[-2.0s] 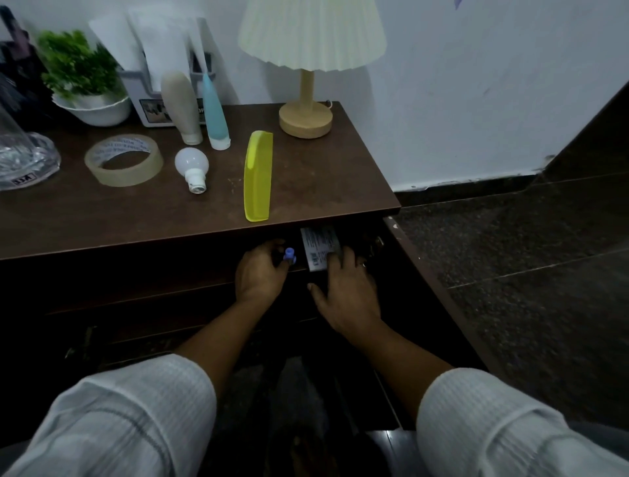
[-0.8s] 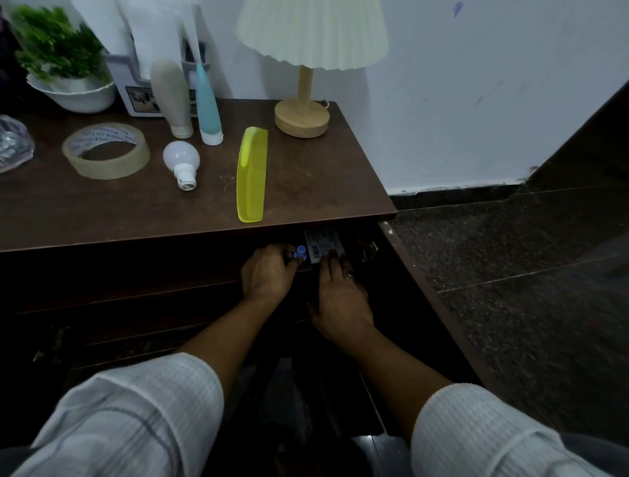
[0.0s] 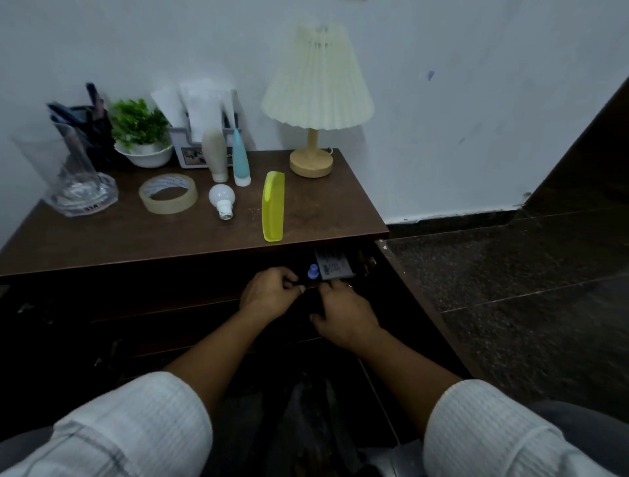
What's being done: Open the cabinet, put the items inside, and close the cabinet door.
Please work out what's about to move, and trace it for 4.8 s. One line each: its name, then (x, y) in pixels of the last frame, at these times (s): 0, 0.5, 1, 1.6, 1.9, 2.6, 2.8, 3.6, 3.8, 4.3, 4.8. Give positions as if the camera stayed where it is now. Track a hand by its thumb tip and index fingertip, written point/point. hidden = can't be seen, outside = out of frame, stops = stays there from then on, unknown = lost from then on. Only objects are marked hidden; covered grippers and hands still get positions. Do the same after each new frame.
white light bulb: (222, 201) (222, 201) (225, 197) (249, 230) (242, 278) (247, 292) (254, 285) (259, 272) (258, 272) (264, 270) (267, 269)
yellow comb: (273, 206) (273, 206) (277, 206) (288, 232) (296, 254) (293, 297) (290, 290) (281, 275) (280, 275) (285, 273) (290, 269)
left hand: (302, 287)/(296, 280) (233, 238)/(237, 234) (241, 205)/(208, 184) (242, 242)/(241, 218) (236, 286)/(234, 270) (244, 297)/(243, 280) (250, 282)/(252, 271) (264, 270)/(258, 265) (262, 270)/(257, 264) (250, 263)/(242, 275) (267, 274)/(257, 267)
right hand: (310, 313)/(319, 289) (260, 239)/(268, 220) (265, 253)/(266, 221) (293, 268)/(285, 247) (303, 284)/(311, 265) (302, 325)/(309, 316) (303, 307)/(304, 308) (290, 310)/(285, 292) (290, 324)/(284, 304) (287, 321)/(287, 296) (276, 315)/(288, 283)

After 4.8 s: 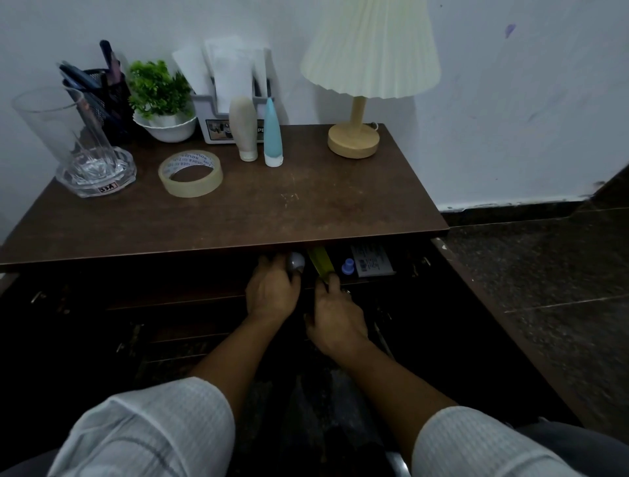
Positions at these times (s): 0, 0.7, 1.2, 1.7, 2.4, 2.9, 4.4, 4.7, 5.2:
roll of clear tape: (191, 173) (191, 173) (191, 173) (191, 173) (191, 173) (191, 172) (265, 275) (266, 270) (262, 265)
left hand: (297, 268)/(286, 258) (289, 280)/(290, 255) (295, 286)/(297, 262) (301, 287)/(304, 258) (242, 276)/(248, 273) (191, 198)/(174, 172) (245, 282)/(242, 267) (239, 280)/(239, 269) (247, 288)/(253, 284)
right hand: (305, 314)/(319, 279) (313, 314)/(325, 277) (313, 318)/(326, 277) (313, 314)/(323, 277) (259, 280)/(263, 266) (206, 197)/(206, 164) (286, 300)/(276, 278) (283, 303)/(275, 282) (275, 296)/(266, 283)

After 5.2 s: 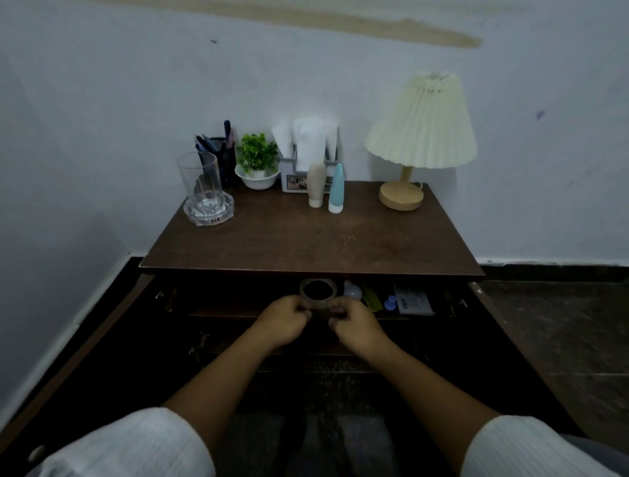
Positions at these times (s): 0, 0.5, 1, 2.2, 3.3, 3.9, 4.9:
beige squeeze tube: (316, 185) (316, 185) (317, 184) (263, 302) (267, 290) stops
light blue squeeze tube: (337, 189) (337, 189) (333, 188) (300, 305) (288, 291) stops
drinking glass on glass ashtray: (204, 189) (204, 189) (204, 189) (204, 189) (204, 189) (204, 189) (213, 200)
left hand: (310, 307)/(313, 305) (309, 206)/(299, 196) (323, 203)/(312, 188) (265, 313)/(260, 300) (271, 316)/(258, 303) (206, 239)/(201, 231) (225, 216)/(202, 198)
right hand: (331, 317)/(324, 305) (343, 211)/(354, 195) (328, 203)/(339, 196) (291, 319)/(300, 302) (290, 322)/(296, 310) (228, 247)/(238, 237) (214, 238)/(231, 212)

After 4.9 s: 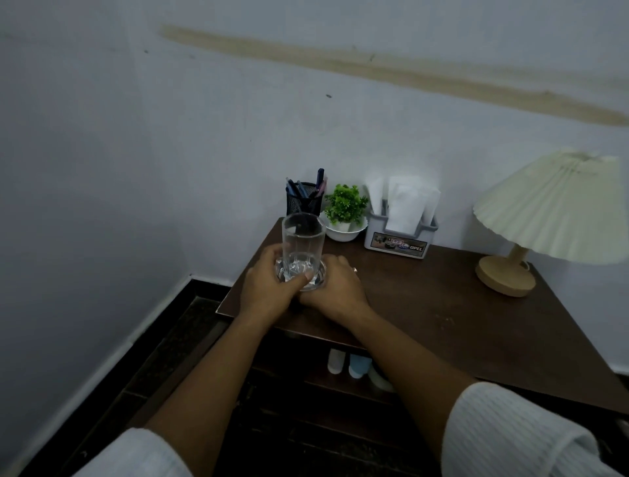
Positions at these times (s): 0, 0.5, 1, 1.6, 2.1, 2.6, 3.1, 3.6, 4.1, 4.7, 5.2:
drinking glass on glass ashtray: (303, 252) (330, 359) (300, 405) (290, 363) (289, 356) (289, 354) (291, 349) (291, 348) (291, 348) (291, 348) hidden
dark wooden cabinet door: (182, 388) (182, 388) (182, 388) (182, 388) (182, 388) (182, 388) (182, 388) (182, 388) (166, 462) (207, 466) (291, 435)
left hand: (314, 273)/(292, 248) (337, 401)/(313, 350) (310, 441)/(289, 394) (299, 383)/(282, 350) (298, 373)/(280, 345) (282, 369)/(264, 355) (281, 374)/(265, 352) (279, 376)/(269, 352) (153, 408)/(156, 390) (167, 464)/outside (323, 404)/(325, 416)
right hand: (296, 294)/(314, 265) (311, 433)/(324, 369) (286, 474)/(302, 400) (284, 399)/(289, 366) (298, 399)/(299, 376) (300, 393)/(304, 371) (299, 387)/(305, 360) (297, 395)/(300, 364) (224, 459)/(223, 427) outside (389, 427)/(366, 433)

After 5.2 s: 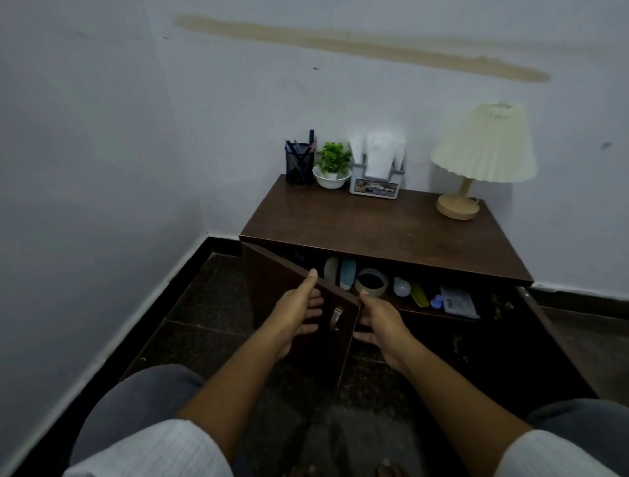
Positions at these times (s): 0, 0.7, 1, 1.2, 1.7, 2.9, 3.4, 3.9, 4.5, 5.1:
dark wooden cabinet door: (298, 313) (298, 293) (306, 291) stops
dark wooden cabinet door: (545, 359) (545, 359) (545, 359) (545, 359) (573, 410) (438, 330) (430, 320) (412, 318) stops
left hand: (316, 269)/(320, 291) (360, 249)/(365, 262) (435, 271)/(447, 293) (492, 297)/(502, 326) (572, 369)/(561, 388) (380, 268)/(383, 284) (372, 254)/(367, 265) (389, 238)/(382, 264) (372, 185)/(354, 176) (376, 184)/(362, 175)
right hand: (361, 291)/(347, 298) (411, 285)/(400, 284) (466, 287)/(455, 284) (534, 293)/(525, 288) (601, 395)/(582, 393) (408, 307)/(401, 301) (388, 285)/(390, 269) (386, 275)/(383, 262) (392, 196)/(405, 183) (396, 196)/(404, 182)

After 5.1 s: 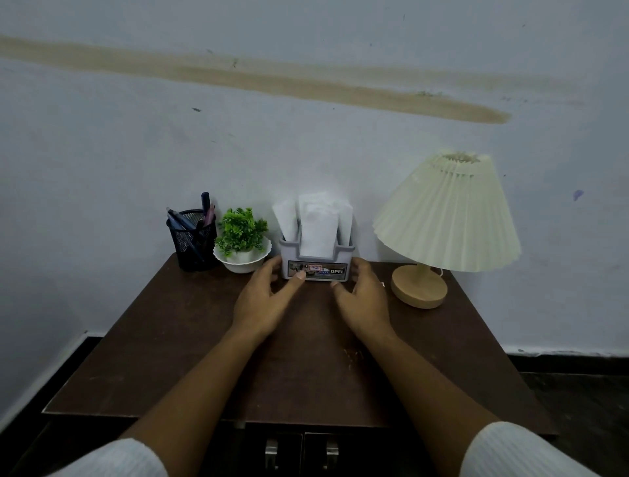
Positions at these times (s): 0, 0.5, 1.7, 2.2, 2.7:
left hand: (303, 273)/(285, 255) (297, 281)/(285, 265) (225, 272)/(222, 248) (177, 263)/(175, 245) (187, 265)/(183, 244)
right hand: (335, 283)/(345, 259) (337, 286)/(357, 261) (255, 292)/(261, 265) (199, 294)/(207, 256) (197, 288)/(209, 252)

